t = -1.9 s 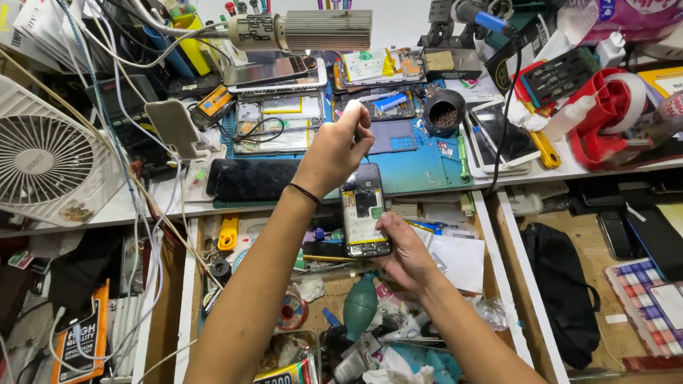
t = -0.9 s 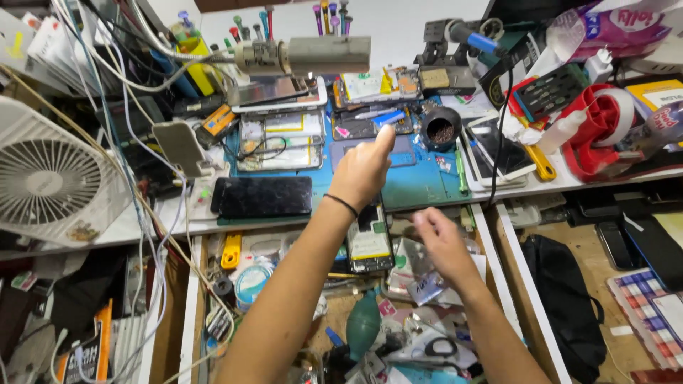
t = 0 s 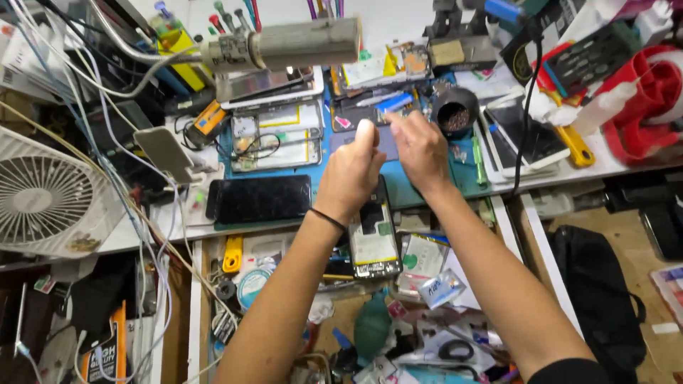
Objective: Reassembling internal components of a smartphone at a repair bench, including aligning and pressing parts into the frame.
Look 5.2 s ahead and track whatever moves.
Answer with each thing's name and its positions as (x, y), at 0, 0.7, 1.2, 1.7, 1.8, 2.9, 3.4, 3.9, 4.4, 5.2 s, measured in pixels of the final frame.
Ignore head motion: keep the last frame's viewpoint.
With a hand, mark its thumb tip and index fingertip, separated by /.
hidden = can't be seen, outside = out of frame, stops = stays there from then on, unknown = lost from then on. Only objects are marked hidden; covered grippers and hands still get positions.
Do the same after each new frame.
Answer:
black precision screwdriver: hidden (377, 165) hidden hidden hidden hidden (364, 154) (367, 195) (313, 250) (336, 259)
left hand: (381, 156)/(374, 145) (379, 160)/(387, 147) (383, 161)/(391, 151) (392, 156)/(386, 142) (397, 149)/(385, 138) (378, 167)/(395, 147) (372, 158)/(372, 143) (383, 207)/(374, 192) (327, 243)/(325, 260) (361, 251)/(353, 271)
right hand: (395, 126)/(386, 114) (395, 226)/(376, 213) (409, 229)/(376, 214) (418, 229)/(377, 215) (419, 229)/(378, 214) (418, 232)/(380, 213) (418, 231)/(378, 215) (400, 228)/(385, 241) (396, 230)/(388, 263) (408, 185)/(407, 189)

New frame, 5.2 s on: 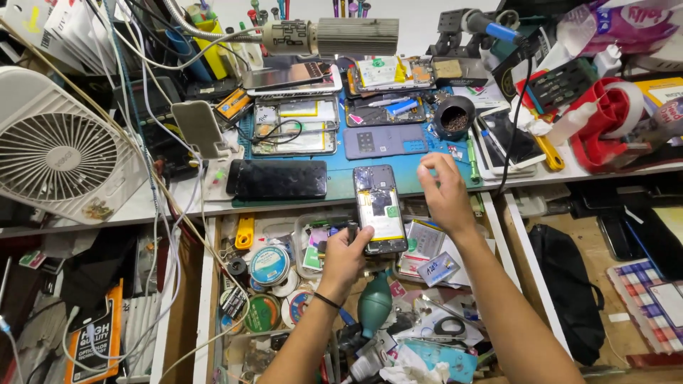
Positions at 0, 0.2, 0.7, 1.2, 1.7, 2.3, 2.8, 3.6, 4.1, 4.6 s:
black precision screwdriver: (351, 234) (353, 232) (353, 232) (356, 236) (346, 237) (365, 151) (369, 153) hidden hidden hidden
left hand: (375, 227)/(367, 245) (374, 228)/(368, 246) (375, 226)/(369, 244) (376, 231)/(372, 248) (355, 238)/(357, 227) (367, 138)/(369, 140) (368, 140)/(372, 130) (387, 146)/(395, 138) (379, 153)/(391, 140) (383, 146)/(385, 133)
right hand: (421, 168)/(418, 174) (388, 135)/(388, 133) (386, 134)/(382, 126) (410, 206)/(402, 190) (404, 212)/(382, 201) stops

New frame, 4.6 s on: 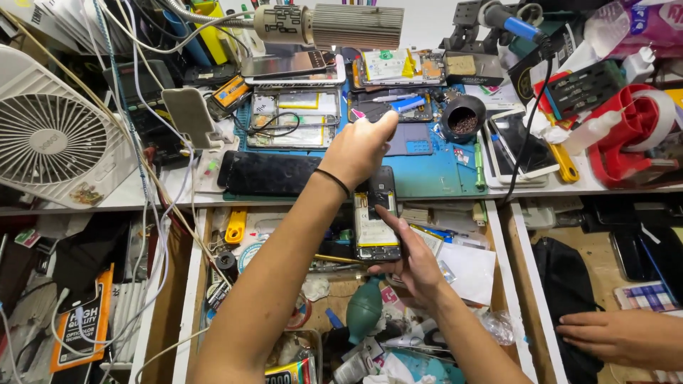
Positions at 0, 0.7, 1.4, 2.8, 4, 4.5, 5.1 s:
black precision screwdriver: hidden hidden (377, 143) (365, 143) (344, 237) stops
left hand: (383, 148)/(386, 134) (371, 148)/(386, 136) (377, 150)/(387, 135) (376, 149)/(375, 135) (375, 233)/(371, 254) (371, 229)/(367, 248) (361, 235)/(357, 252)
right hand: (402, 221)/(380, 208) (403, 221)/(381, 206) (405, 221)/(382, 207) (405, 221)/(376, 213) (394, 230)/(392, 245) (395, 135)/(398, 134) (407, 136)/(402, 106)

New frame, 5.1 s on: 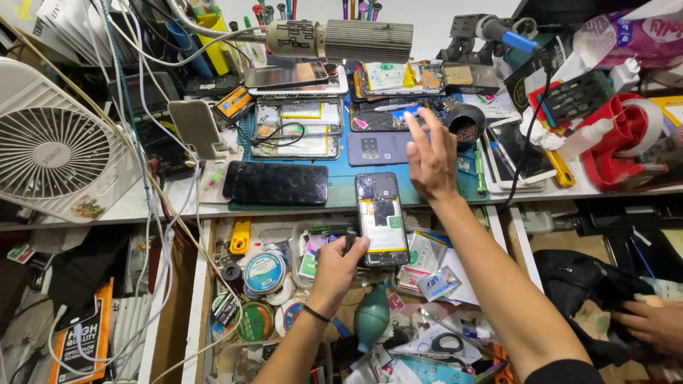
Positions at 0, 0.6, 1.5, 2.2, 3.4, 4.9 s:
black precision screwdriver: (350, 242) (350, 244) (371, 154) (370, 156) hidden (384, 161)
left hand: (368, 240)/(365, 257) (363, 239)/(366, 258) (379, 151)/(381, 138) (377, 150)/(378, 143) (387, 154)/(379, 141) (385, 158)/(392, 148)
right hand: (413, 143)/(406, 114) (438, 218)/(390, 209) stops

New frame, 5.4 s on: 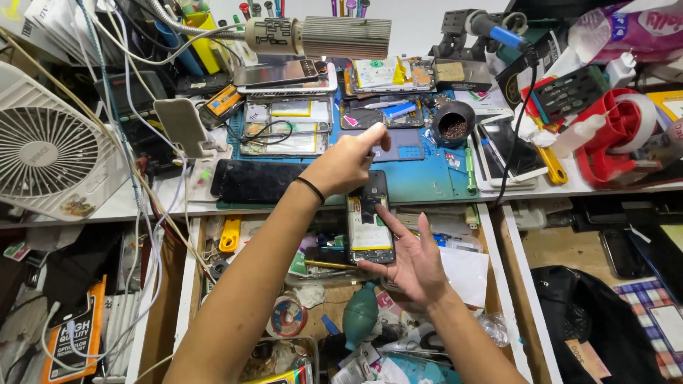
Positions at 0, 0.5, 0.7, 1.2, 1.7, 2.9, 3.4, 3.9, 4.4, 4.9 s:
black precision screwdriver: (370, 157) (370, 156) (358, 139) (370, 161) (366, 161) (365, 160) (365, 158) (383, 168) (333, 174) (338, 247)
left hand: (376, 157)/(386, 146) (371, 159)/(380, 144) (367, 144)/(368, 132) (372, 161)/(376, 151) (369, 157)/(374, 149) (369, 155)/(373, 148) (369, 155)/(373, 147) (389, 171)/(392, 160) (351, 165)/(352, 160) (366, 245)/(364, 242)
right hand: (430, 214)/(381, 207) (428, 215)/(380, 207) (427, 215)/(381, 208) (427, 217)/(382, 207) (425, 215)/(382, 206) (427, 216)/(382, 207) (426, 216)/(381, 208) (415, 219)/(381, 216) (405, 222)/(403, 248) (396, 224)/(378, 234)

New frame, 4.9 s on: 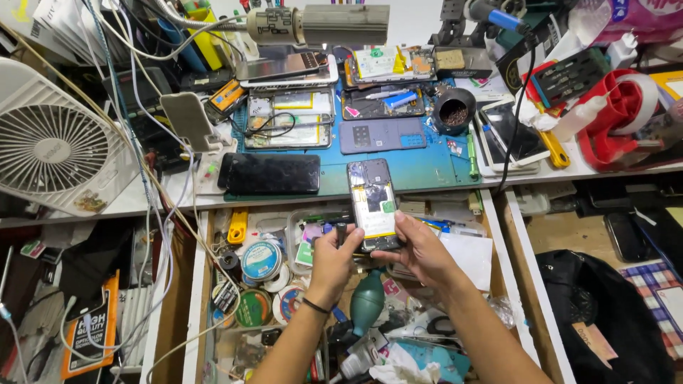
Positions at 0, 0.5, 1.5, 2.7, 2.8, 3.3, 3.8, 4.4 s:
black precision screwdriver: (341, 235) (342, 235) (341, 235) (318, 235) (331, 246) (365, 248) (394, 250) (396, 249)
left hand: (368, 232)/(366, 229) (364, 229)/(364, 230) (365, 229)/(366, 228) (328, 234)/(338, 220) (336, 232)/(338, 210) (414, 252)/(431, 205) (351, 173)/(356, 160) (354, 183)/(374, 164)
right hand: (397, 209)/(379, 221) (405, 143)/(408, 147) (406, 144)/(398, 146) (399, 217)/(371, 213) (399, 217)/(371, 215) (412, 217)/(375, 213) (410, 225)/(380, 205) (409, 225)/(380, 206)

